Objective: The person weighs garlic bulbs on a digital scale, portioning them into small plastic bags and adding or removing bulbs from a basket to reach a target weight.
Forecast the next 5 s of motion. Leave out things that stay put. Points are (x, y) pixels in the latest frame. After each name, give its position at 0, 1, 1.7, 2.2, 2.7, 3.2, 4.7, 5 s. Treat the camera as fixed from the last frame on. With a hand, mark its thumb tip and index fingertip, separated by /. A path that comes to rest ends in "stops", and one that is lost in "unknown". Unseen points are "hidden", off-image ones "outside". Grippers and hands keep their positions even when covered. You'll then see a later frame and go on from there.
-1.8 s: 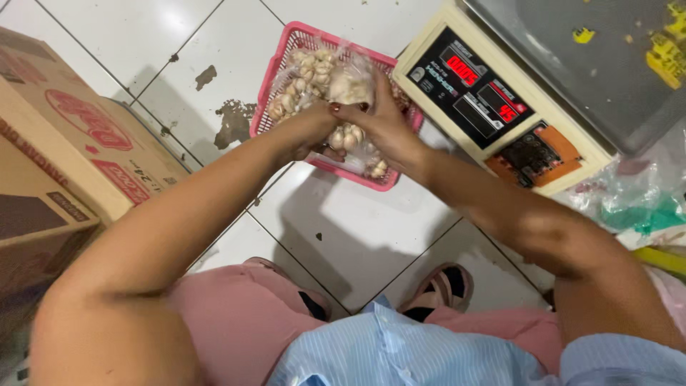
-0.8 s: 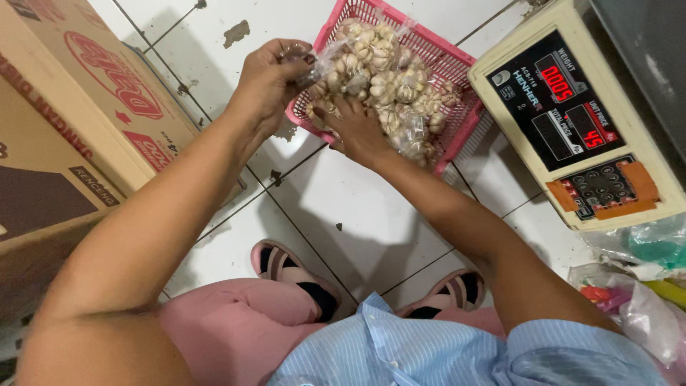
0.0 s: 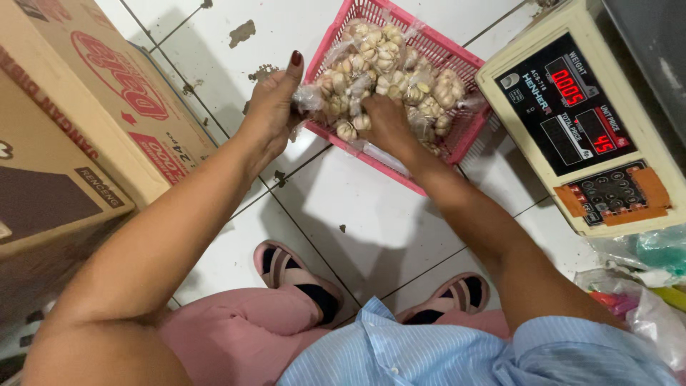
small clear plastic bag of garlic: (308, 100) (335, 111) (304, 75) (280, 88) (336, 98) (416, 132) outside (568, 201)
left hand: (297, 58)/(308, 85) (324, 101)/(324, 90) (286, 64)/(284, 55) (270, 76)/(263, 70) (300, 81)/(301, 77) (417, 98)/(428, 89) (678, 114)/(668, 99) (577, 186)/(584, 120)
right hand: (366, 128)/(369, 110) (352, 140)/(349, 125) (353, 121)/(338, 112) (306, 106)/(305, 103) (354, 127)/(350, 87) (437, 146)/(440, 75) outside (632, 107)/(614, 122)

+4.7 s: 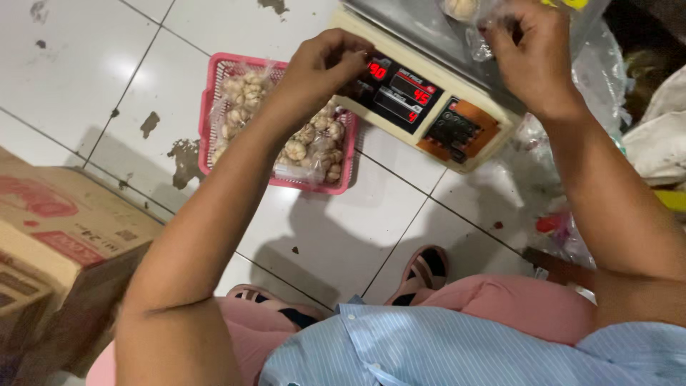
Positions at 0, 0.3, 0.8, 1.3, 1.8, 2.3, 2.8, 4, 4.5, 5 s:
small clear plastic bag of garlic: (466, 13) (320, 152) (217, 182) (221, 189) (220, 195) (211, 195) (234, 179) (240, 166) (228, 172) (226, 160)
folded stack of plastic bags: (295, 172) (295, 172) (295, 172) (295, 172) (295, 172) (287, 174) (275, 113) (293, 120) stops
empty clear plastic bag: hidden hidden hidden hidden (219, 139) (210, 131) (193, 131) (188, 155) stops
left hand: (360, 62)/(366, 53) (323, 138)/(310, 93) (211, 154)/(222, 163) (215, 159)/(227, 170) (218, 164)/(229, 170) (206, 167)/(217, 173) (219, 165)/(233, 169) (223, 173)/(225, 175) (210, 150)/(221, 156) (202, 156)/(197, 165)
right hand: (476, 32)/(477, 34) (282, 79)/(294, 90) (309, 136)/(305, 132) (300, 141)/(295, 139) (296, 136)/(292, 122) (298, 179)/(294, 170) (287, 106)/(286, 94) (300, 174)/(300, 174) (211, 157)/(206, 149) (292, 163)/(291, 163)

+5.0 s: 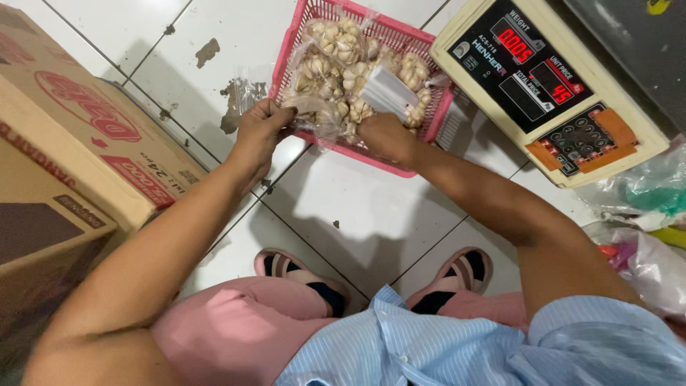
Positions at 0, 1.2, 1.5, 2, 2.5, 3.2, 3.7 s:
small clear plastic bag of garlic: (316, 118) (258, 141) (264, 157) (276, 181) (284, 132) (302, 102) (295, 112)
empty clear plastic bag: (249, 94) (249, 94) (247, 95) (241, 102) (332, 124) stops
left hand: (293, 106)/(285, 115) (244, 148)/(247, 152) (264, 171)/(263, 175) (251, 163)/(254, 166) (274, 136)/(269, 122) (273, 78)/(270, 82) (268, 83)/(268, 82)
right hand: (368, 137)/(365, 136) (233, 87)/(226, 84) (262, 109)/(263, 103) (261, 112)/(258, 106) (354, 110)/(369, 59) (402, 99)/(400, 58) (357, 88)/(360, 79)

